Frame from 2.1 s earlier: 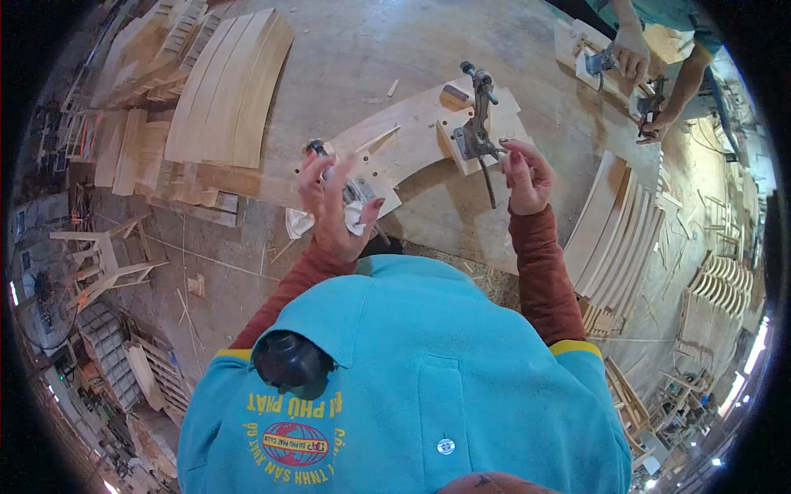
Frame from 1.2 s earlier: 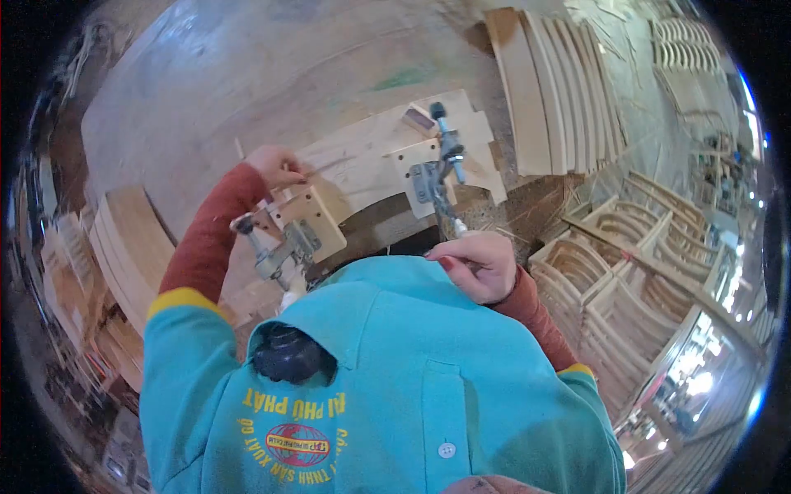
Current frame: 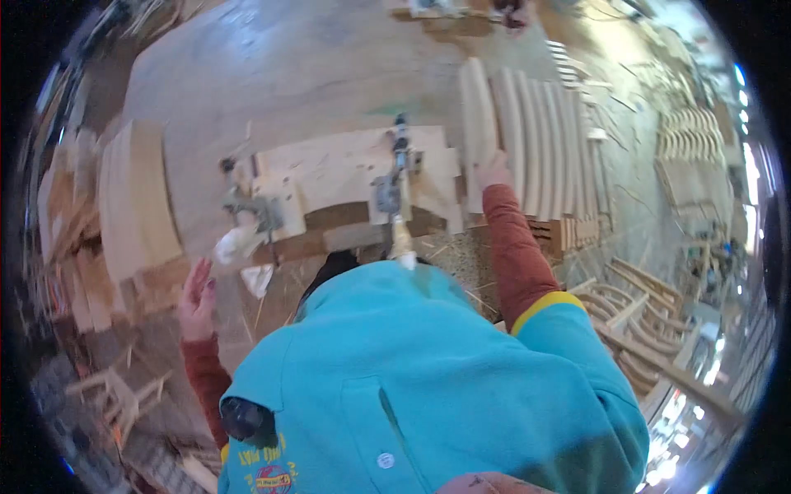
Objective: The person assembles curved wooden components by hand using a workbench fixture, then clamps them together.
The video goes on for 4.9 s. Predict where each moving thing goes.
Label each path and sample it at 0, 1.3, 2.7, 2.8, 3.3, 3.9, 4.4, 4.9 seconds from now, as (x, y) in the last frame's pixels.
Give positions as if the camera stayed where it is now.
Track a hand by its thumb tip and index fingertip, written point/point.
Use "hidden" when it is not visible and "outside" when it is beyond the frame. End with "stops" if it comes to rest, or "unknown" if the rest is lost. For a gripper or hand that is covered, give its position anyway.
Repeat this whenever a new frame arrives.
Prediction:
wooden jig with two toggle clamps: (340, 175) (340, 175) (340, 175) (340, 175) (337, 181) (335, 177) (315, 105) (260, 37)
curved wooden blank: hidden (339, 148) (323, 159) (324, 158) (334, 160) (334, 161) (285, 95) (252, 40)
shaped curved wooden slat: (478, 130) (503, 135) stops
left hand: (208, 285)/(201, 261) (322, 135)/(332, 129) (297, 149)/(322, 129) (297, 150)/(323, 130) (295, 154)/(323, 128) (292, 154)/(313, 128) (174, 84)/(177, 74) (198, 204)/(199, 195)
right hand: (478, 165)/(501, 153) (384, 233)/(387, 205) (384, 230)/(399, 203) (388, 236)/(404, 211) (381, 224)/(408, 198) (379, 220)/(400, 196) (361, 104)/(395, 80) (388, 93)/(401, 62)

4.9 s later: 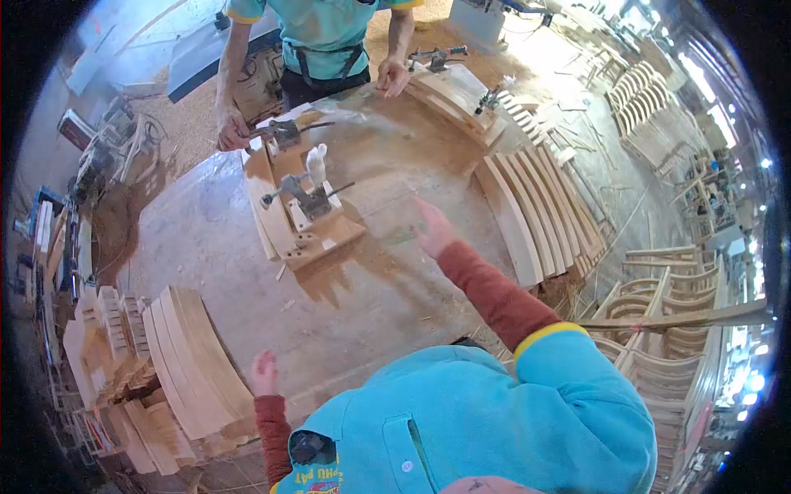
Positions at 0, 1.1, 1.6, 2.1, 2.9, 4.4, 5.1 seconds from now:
left hand: (270, 359)/(266, 350) (345, 375)/(309, 365) (348, 373)/(311, 365) (334, 370)/(324, 366) (227, 406)/(204, 414) (158, 364)/(169, 373) (160, 365)/(160, 366)
right hand: (414, 229)/(416, 198) (526, 262)/(537, 232) (522, 254)/(533, 230) (517, 255)/(526, 227) (474, 279)/(476, 248) (199, 378)/(212, 349) (228, 333)/(232, 319)

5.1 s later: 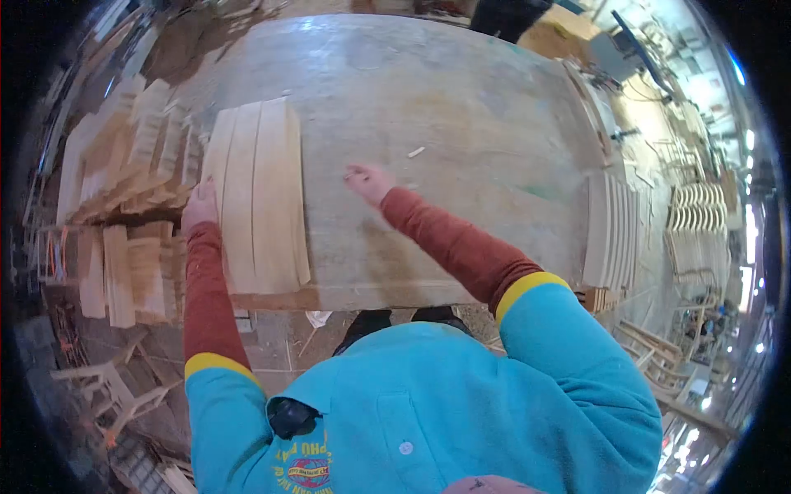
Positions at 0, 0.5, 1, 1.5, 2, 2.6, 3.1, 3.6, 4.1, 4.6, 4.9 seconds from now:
small wood chip: (417, 152) (414, 160) (474, 296) (517, 345) hidden hidden hidden hidden hidden hidden hidden
left hand: (211, 180)/(202, 184) (355, 146)/(352, 133) (357, 136)/(334, 120) (384, 295)/(391, 269) (409, 345)/(411, 328) (545, 347)/(563, 340) (571, 331)/(581, 323) (608, 264)/(592, 239) (612, 263)/(594, 240) (614, 262)/(595, 243) (572, 271)/(563, 255)
right hand: (343, 179)/(349, 167) (412, 163)/(419, 161) (474, 295)/(472, 295) (516, 351)/(515, 348) (504, 414)/(505, 408) (518, 415)/(517, 409) (544, 391)/(549, 387) (646, 255)/(654, 249) (636, 227)/(635, 225) (635, 228)/(634, 226) (634, 231)/(639, 223)

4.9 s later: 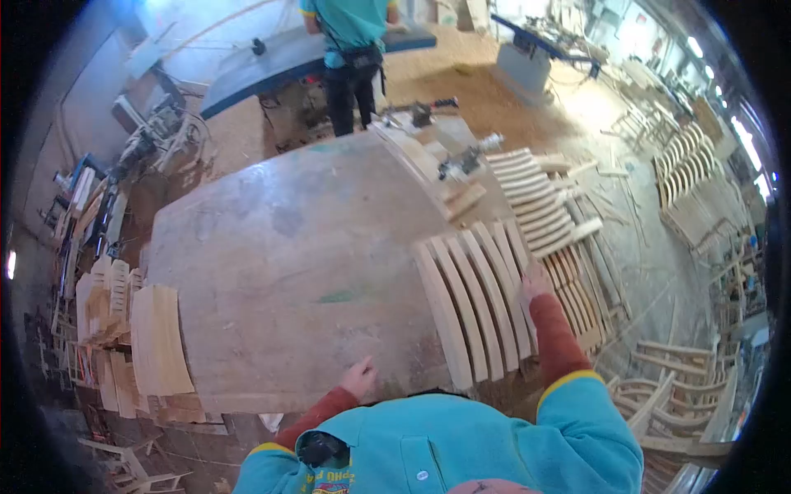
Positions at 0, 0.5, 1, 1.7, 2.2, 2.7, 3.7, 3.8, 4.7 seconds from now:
left hand: (376, 374)/(370, 358) (265, 395)/(250, 387) (263, 400)/(239, 391) (262, 397)/(240, 388) (262, 395)/(243, 387) (260, 396)/(242, 386) (276, 405)/(244, 386) stops
right hand: (526, 275)/(534, 260) (447, 354)/(467, 332) (447, 350)/(466, 330) stops

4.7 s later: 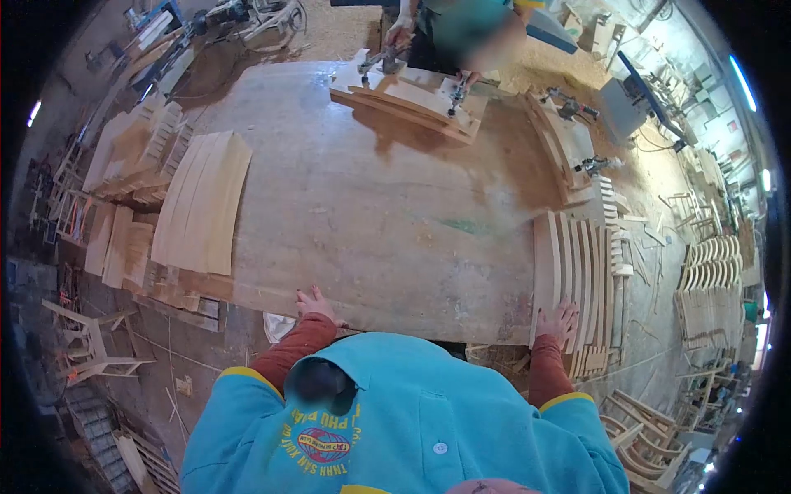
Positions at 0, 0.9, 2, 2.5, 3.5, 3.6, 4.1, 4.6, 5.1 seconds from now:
wooden jig with two toggle clamps: (408, 96) (428, 97) (379, 220) (362, 235) (374, 267) (373, 267) (380, 264) (394, 260) (394, 260)
curved wooden blank: (405, 95) (432, 99) (347, 199) (357, 206) (357, 226) (360, 227) (443, 165) (520, 271) (520, 279)
left hand: (344, 325)/(310, 286) (409, 85)/(414, 69) (410, 296)/(416, 288) (307, 306)/(303, 302) (294, 277)/(303, 251) (294, 278)/(303, 252) (299, 273)/(313, 246) (313, 266)/(324, 239) (319, 248)/(332, 222)
right hand: (544, 313)/(568, 297) (545, 310)/(570, 294) (487, 247)/(517, 217) (398, 276)/(413, 278) (365, 238)/(345, 204) (376, 240)/(349, 206) (472, 201)/(482, 157) (513, 293)/(534, 283) (547, 282)/(564, 271)

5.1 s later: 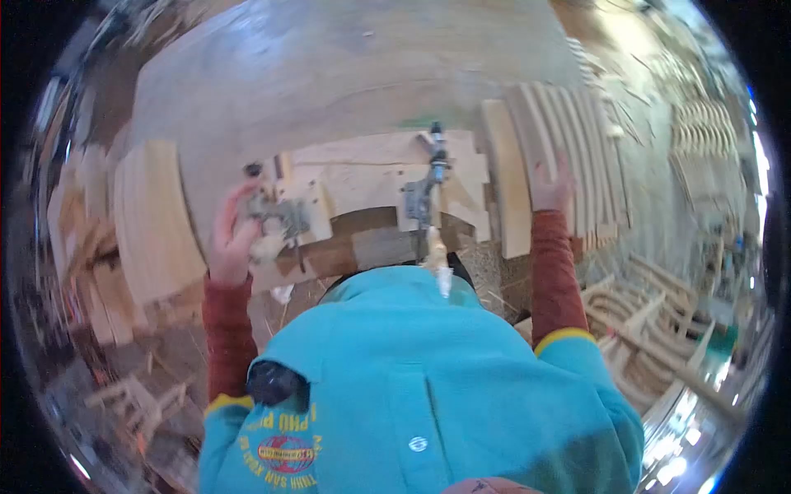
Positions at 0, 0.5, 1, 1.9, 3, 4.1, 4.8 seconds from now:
curved wooden blank: hidden hidden hidden hidden (404, 78) (354, 142) (373, 141)
thin wood sliver: (352, 163) (333, 157) (330, 38) hidden hidden hidden hidden
left hand: (255, 226)/(257, 188) (212, 263)/(200, 243) (198, 320)/(192, 307) (228, 169)/(236, 138) (376, 58)/(365, 63) (350, 142)/(363, 133) (347, 146)/(358, 129)
right hand: (542, 165)/(558, 150) (333, 166)/(324, 133) (321, 55)/(332, 55) (552, 205)/(567, 195) (511, 207)/(546, 150) (427, 246)/(437, 218) (402, 230)/(430, 201)

